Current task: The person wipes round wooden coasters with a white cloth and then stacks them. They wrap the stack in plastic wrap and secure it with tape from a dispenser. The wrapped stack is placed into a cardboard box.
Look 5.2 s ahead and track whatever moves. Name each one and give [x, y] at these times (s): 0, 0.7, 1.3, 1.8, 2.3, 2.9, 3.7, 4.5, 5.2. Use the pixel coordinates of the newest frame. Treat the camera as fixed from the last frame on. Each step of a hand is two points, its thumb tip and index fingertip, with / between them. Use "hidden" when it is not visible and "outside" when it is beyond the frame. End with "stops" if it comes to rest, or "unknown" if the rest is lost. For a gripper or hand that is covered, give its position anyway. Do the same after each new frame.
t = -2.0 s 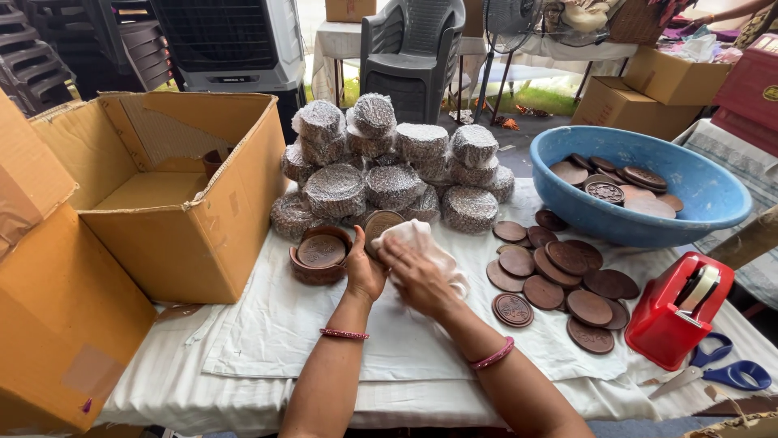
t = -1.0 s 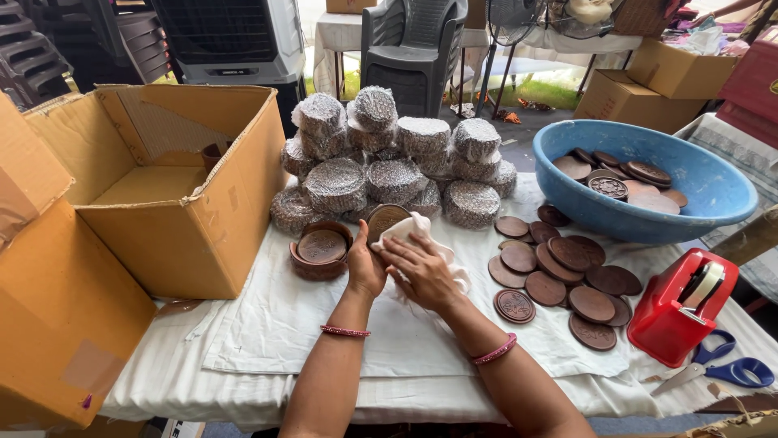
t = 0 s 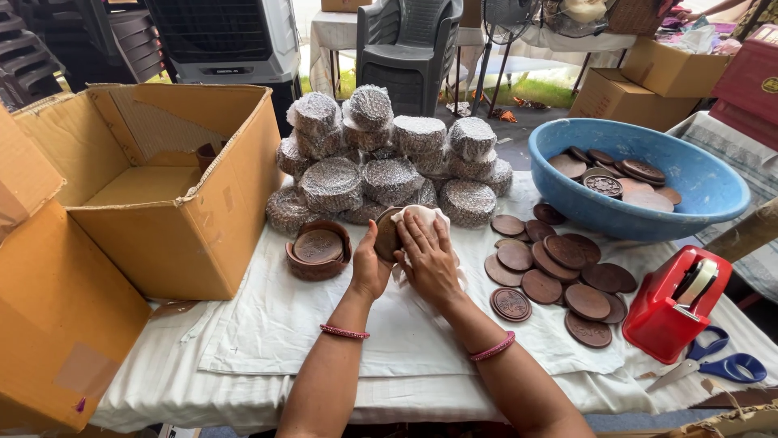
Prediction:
white cloth: [423, 226] [419, 248] [416, 251] [418, 255] [422, 247] [418, 233] [556, 268] [417, 229] [418, 233]
round wooden coaster: [391, 234] [386, 227] [395, 231] [363, 235] [334, 239] [377, 243] stops
dark round wooden coaster: [565, 251] [565, 251] [565, 251] [565, 251] [565, 251] [565, 251] hidden [403, 244] [405, 247]
round wooden coaster holder: [319, 252] [319, 252] [319, 252] [319, 252] [331, 248] [374, 253] [386, 244] [372, 250] [372, 250]
left hand: [368, 221]/[394, 213] [355, 221]/[380, 214] [364, 219]/[389, 212] [329, 211]/[324, 200] [323, 222]/[302, 225] [383, 289]/[363, 212] [396, 257]/[360, 202] [390, 234]/[416, 228] [386, 231]/[413, 230]
right hand: [395, 250]/[400, 219] [387, 269]/[382, 254] [420, 236]/[429, 207] [425, 259]/[417, 255] [408, 264]/[424, 260] [420, 256]/[412, 234] [569, 246]/[579, 247] [415, 260]/[418, 234] [423, 258]/[417, 238]

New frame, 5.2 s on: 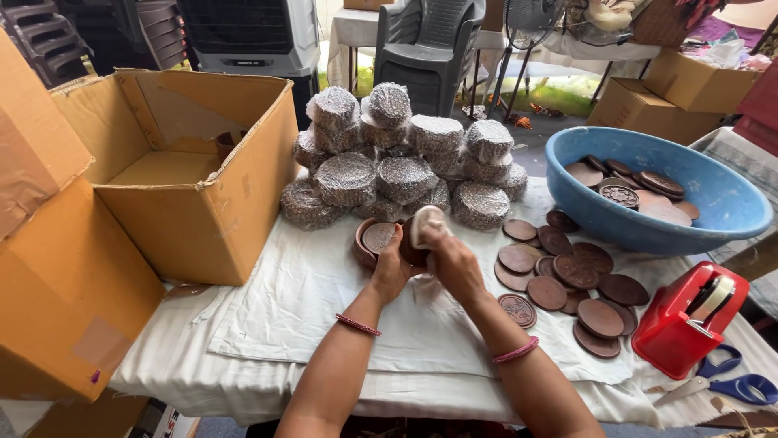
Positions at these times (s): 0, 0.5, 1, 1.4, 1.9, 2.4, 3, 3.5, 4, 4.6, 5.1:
white cloth: [427, 229] [435, 238] [434, 237] [432, 245] [433, 247] [430, 245] [442, 240] [441, 236] [427, 242] [428, 247] [418, 258]
dark round wooden coaster: [413, 241] [415, 247] [419, 245] [418, 248] [419, 247] [424, 248] [427, 246] [426, 248] [426, 242] [433, 241] [416, 231]
left hand: [396, 225]/[422, 226] [398, 234]/[422, 223] [406, 229]/[429, 230] [402, 236]/[425, 236] [403, 239]/[424, 237] [406, 235]/[430, 235] [407, 230]/[432, 233] [409, 228]/[435, 232] [404, 228]/[428, 230] [404, 228]/[434, 237] [387, 224]/[419, 231]
right hand: [430, 253]/[426, 234] [432, 255]/[431, 246] [441, 251]/[435, 230] [435, 257]/[429, 245] [440, 262]/[434, 244] [433, 261]/[424, 245] [449, 255]/[445, 242] [448, 256]/[440, 237] [434, 263]/[426, 244] [425, 270]/[418, 255] [430, 273]/[413, 263]

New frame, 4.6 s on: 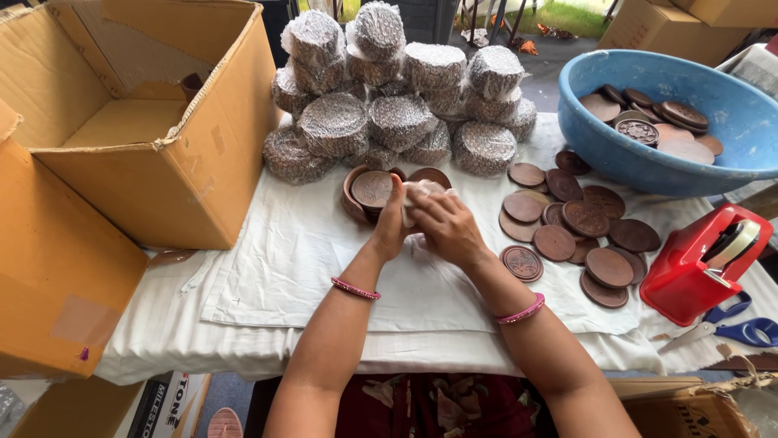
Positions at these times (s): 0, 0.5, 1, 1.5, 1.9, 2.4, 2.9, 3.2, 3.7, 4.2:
white cloth: [421, 198] [410, 212] [424, 195] [428, 187] [418, 203] [424, 206] [434, 209] [413, 217] [425, 211] [428, 213]
dark round wooden coaster: [427, 191] [407, 180] [420, 197] [416, 193] [420, 187] [417, 192] [416, 191] [418, 189] [423, 195] [419, 198]
left hand: [394, 176]/[429, 185] [374, 172]/[412, 178] [395, 177]/[425, 181] [390, 176]/[422, 174] [392, 177]/[423, 183] [393, 177]/[421, 175] [389, 180]/[420, 178] [392, 180]/[420, 184] [400, 181]/[424, 185] [404, 186]/[424, 181]
right hand: [418, 225]/[410, 208] [424, 227]/[404, 217] [425, 211]/[418, 192] [438, 205]/[427, 178] [430, 211]/[419, 201] [424, 208]/[427, 201] [434, 200]/[439, 191] [416, 221]/[417, 215] [419, 209]/[422, 200] [427, 208]/[428, 196]

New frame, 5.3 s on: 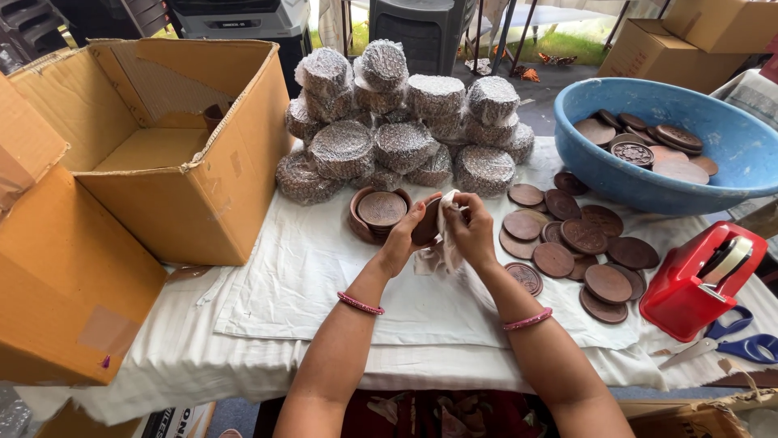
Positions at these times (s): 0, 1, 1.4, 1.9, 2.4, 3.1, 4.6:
white cloth: [446, 235] [426, 235] [436, 235] [435, 231] [429, 231] [418, 226] [413, 234]
dark round wooden coaster: [428, 221] [425, 217] [421, 221] [422, 222] [418, 213] stops
left hand: [418, 202]/[439, 195] [412, 201]/[436, 195] [413, 203]/[435, 194] [414, 201]/[435, 191] [403, 200]/[423, 191] stops
right hand: [447, 209]/[452, 201] [426, 228]/[427, 217] [436, 218]/[438, 209] [439, 216]/[441, 207] [430, 225]/[429, 215] [414, 232]/[414, 220] [408, 245]/[408, 238]

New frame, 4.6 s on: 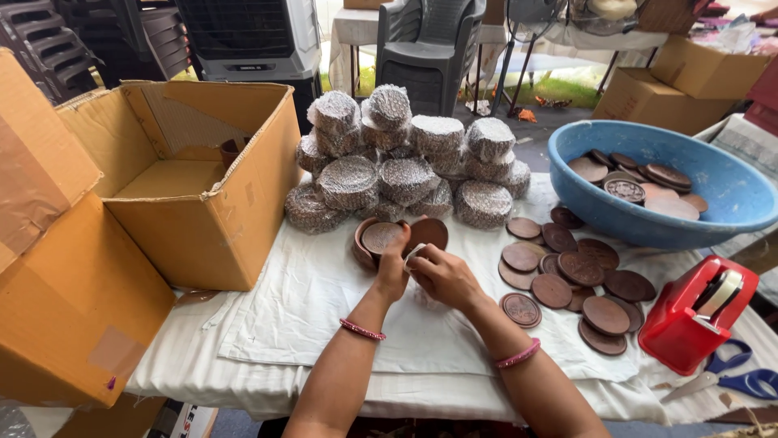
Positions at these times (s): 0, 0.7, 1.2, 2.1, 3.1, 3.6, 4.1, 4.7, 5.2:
white cloth: [417, 260] [441, 269] [440, 235] [433, 260] [486, 248] stops
dark round wooden coaster: [425, 240] [405, 232] [422, 240] [398, 237] [417, 249] stops
round wooden coaster holder: [378, 245] [378, 245] [378, 245] [378, 245] [405, 250] [411, 253] [414, 250] stops
clear plastic wrap sheet: hidden hidden hidden hidden hidden outside outside outside [452, 254]
left hand: [405, 226]/[425, 225] [395, 224]/[396, 216] [416, 229]/[426, 221] [396, 225]/[396, 209] [416, 266]/[394, 230] [424, 265]/[414, 241] [426, 261]/[415, 235] [442, 250]/[423, 219] [428, 240]/[390, 202]
right hand: [412, 272]/[412, 265] [440, 246]/[443, 243] [434, 249]/[442, 237] [436, 259]/[435, 256] [531, 248]/[545, 226] outside outside outside [479, 216]/[479, 199]

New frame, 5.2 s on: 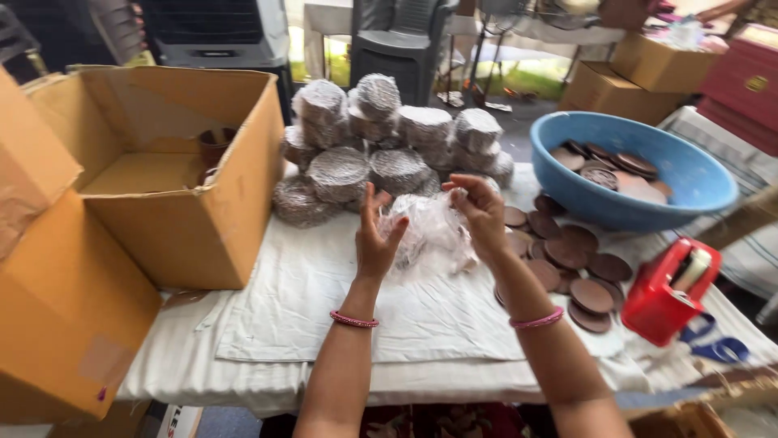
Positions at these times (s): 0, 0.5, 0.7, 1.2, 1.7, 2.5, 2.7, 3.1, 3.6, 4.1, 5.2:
round wooden coaster holder: [409, 222] [423, 215] stops
clear plastic wrap sheet: [430, 231] [359, 201] [383, 213] [397, 215] [404, 228] [396, 234] [395, 242] [410, 248] [411, 243] [415, 241] [414, 225]
left hand: [407, 219]/[367, 184] [328, 204]/[326, 205] [343, 202]/[338, 203] [351, 207]/[340, 195] [387, 205]/[375, 201] [365, 215]/[348, 210] [364, 217]/[361, 217] [387, 221]/[375, 227] [367, 200]/[362, 208] [401, 212]/[398, 217] [374, 232]/[368, 222]
right hand: [453, 194]/[453, 178] [399, 237]/[406, 234] [421, 210]/[410, 209] [433, 205]/[438, 197] [421, 217]/[425, 191] [419, 222]/[420, 205] [424, 214]/[424, 224] [429, 215]/[439, 214] [435, 205]/[442, 210] [426, 208]/[432, 208] [460, 190]/[464, 189]

